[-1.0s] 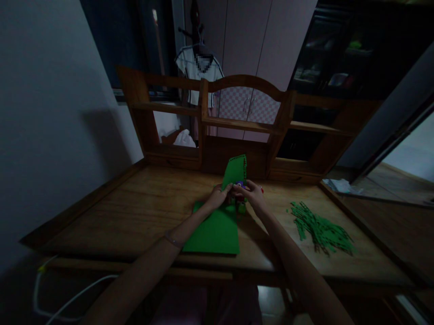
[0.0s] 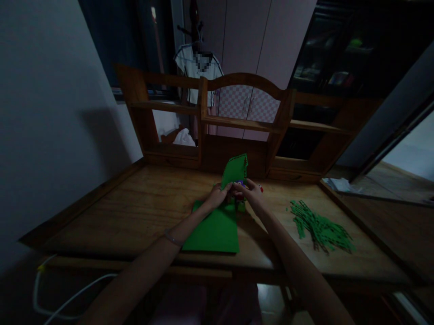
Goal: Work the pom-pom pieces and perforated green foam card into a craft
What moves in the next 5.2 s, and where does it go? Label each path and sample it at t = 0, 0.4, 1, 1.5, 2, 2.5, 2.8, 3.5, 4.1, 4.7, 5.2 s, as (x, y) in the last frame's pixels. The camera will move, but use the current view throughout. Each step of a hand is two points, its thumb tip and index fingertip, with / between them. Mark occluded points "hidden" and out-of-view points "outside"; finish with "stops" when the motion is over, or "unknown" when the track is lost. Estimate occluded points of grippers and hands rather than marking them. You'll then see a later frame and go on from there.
perforated green card: (235, 170) (235, 169) (235, 170) (236, 170) (237, 171) (231, 171) (229, 171) (224, 168) stops
small purple craft punch: (239, 185) (239, 185) (239, 185) (239, 185) (239, 185) (240, 186) (238, 187) (239, 186) (244, 182) (250, 183) (247, 184)
left hand: (232, 183)/(233, 192) (232, 183)/(234, 191) (232, 183)/(234, 191) (232, 184)/(233, 192) (233, 184)/(234, 193) (234, 183)/(233, 191) (232, 183)/(231, 190) (228, 179)/(230, 182) (226, 179)/(227, 189) stops
right hand: (237, 185)/(238, 183) (238, 185)/(238, 183) (238, 184)/(238, 183) (239, 184)/(238, 183) (240, 184)/(239, 185) (240, 185)/(239, 186) (238, 186)/(237, 187) (240, 183)/(238, 183) (248, 176)/(243, 182) (254, 174)/(253, 191) (250, 177)/(247, 189)

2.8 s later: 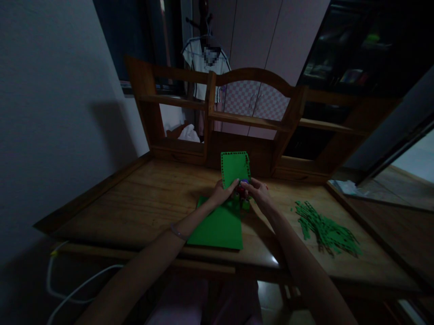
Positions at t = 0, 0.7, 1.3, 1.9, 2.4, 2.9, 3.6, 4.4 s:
small purple craft punch: (244, 184) (245, 183) (250, 180) (256, 181) (253, 182) stops
right hand: (244, 184)/(242, 185) (247, 181)/(244, 181) (254, 174)/(249, 180) (261, 172)/(258, 189) (257, 175)/(252, 187) (254, 177)/(251, 187) stops

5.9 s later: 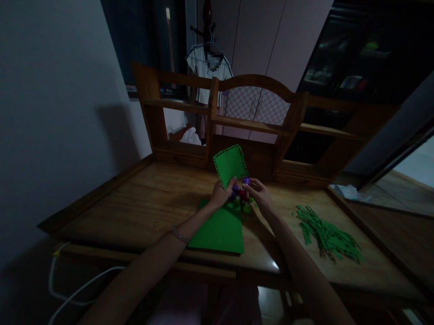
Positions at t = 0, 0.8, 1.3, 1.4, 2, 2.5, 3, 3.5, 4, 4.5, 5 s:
perforated green card: (231, 164) (235, 166) (238, 168) (238, 168) (238, 169) (237, 169) (239, 169) (242, 169) (243, 169) (245, 170) (247, 171)
left hand: (235, 179)/(235, 186) (238, 182)/(239, 184) (239, 184)/(240, 182) (239, 185)/(241, 183) (239, 185)/(241, 184) (238, 185)/(239, 191) (238, 184)/(239, 192) (238, 183)/(238, 195) (239, 183)/(240, 194) stops

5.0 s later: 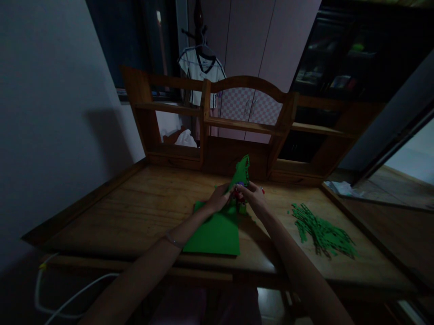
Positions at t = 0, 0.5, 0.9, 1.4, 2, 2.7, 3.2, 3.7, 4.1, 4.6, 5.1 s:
perforated green card: (241, 172) (241, 171) (241, 173) (236, 170) (232, 172) (230, 170) stops
small purple craft punch: (240, 185) (240, 186) (241, 188) (243, 187) (238, 189) (248, 186) (253, 188) stops
left hand: (236, 186)/(237, 194) (236, 186)/(237, 195) (237, 188)/(237, 196) (233, 184)/(231, 190) (230, 181)/(230, 180) (226, 178)/(228, 187) (225, 178)/(229, 181) (226, 178)/(229, 185) (226, 178)/(230, 183) stops
right hand: (240, 187)/(239, 186) (240, 186)/(239, 187) (240, 186)/(240, 188) (243, 185)/(243, 188) (237, 190)/(238, 189) (252, 178)/(243, 185) (252, 181)/(250, 190) (251, 180)/(251, 190) (250, 180)/(250, 191) (251, 180)/(253, 192) (250, 180)/(250, 191)

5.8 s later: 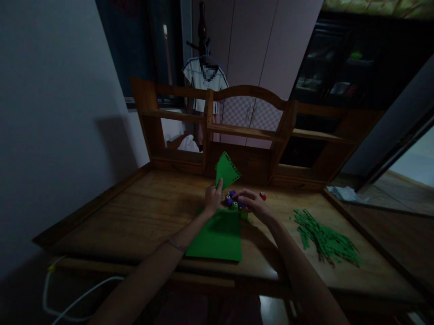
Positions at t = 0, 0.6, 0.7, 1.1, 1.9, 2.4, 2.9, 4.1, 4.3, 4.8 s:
perforated green card: (227, 170) (225, 170) (225, 171) (226, 171) (226, 171) (226, 171) (227, 171) (219, 174) stops
small purple craft punch: (242, 202) (227, 209) (226, 209) (226, 207) (235, 197) (242, 194) (239, 193) stops
left hand: (222, 181)/(224, 192) (220, 180)/(222, 193) (220, 180)/(223, 193) (221, 180)/(223, 193) (221, 180)/(222, 193) (221, 180)/(223, 193) (221, 181)/(223, 193) (230, 184)/(225, 194) stops
right hand: (239, 199)/(237, 198) (223, 215)/(220, 208) (223, 215)/(220, 207) (226, 213)/(224, 204) (238, 193)/(235, 194) (243, 190)/(241, 191) (240, 192)/(239, 191) stops

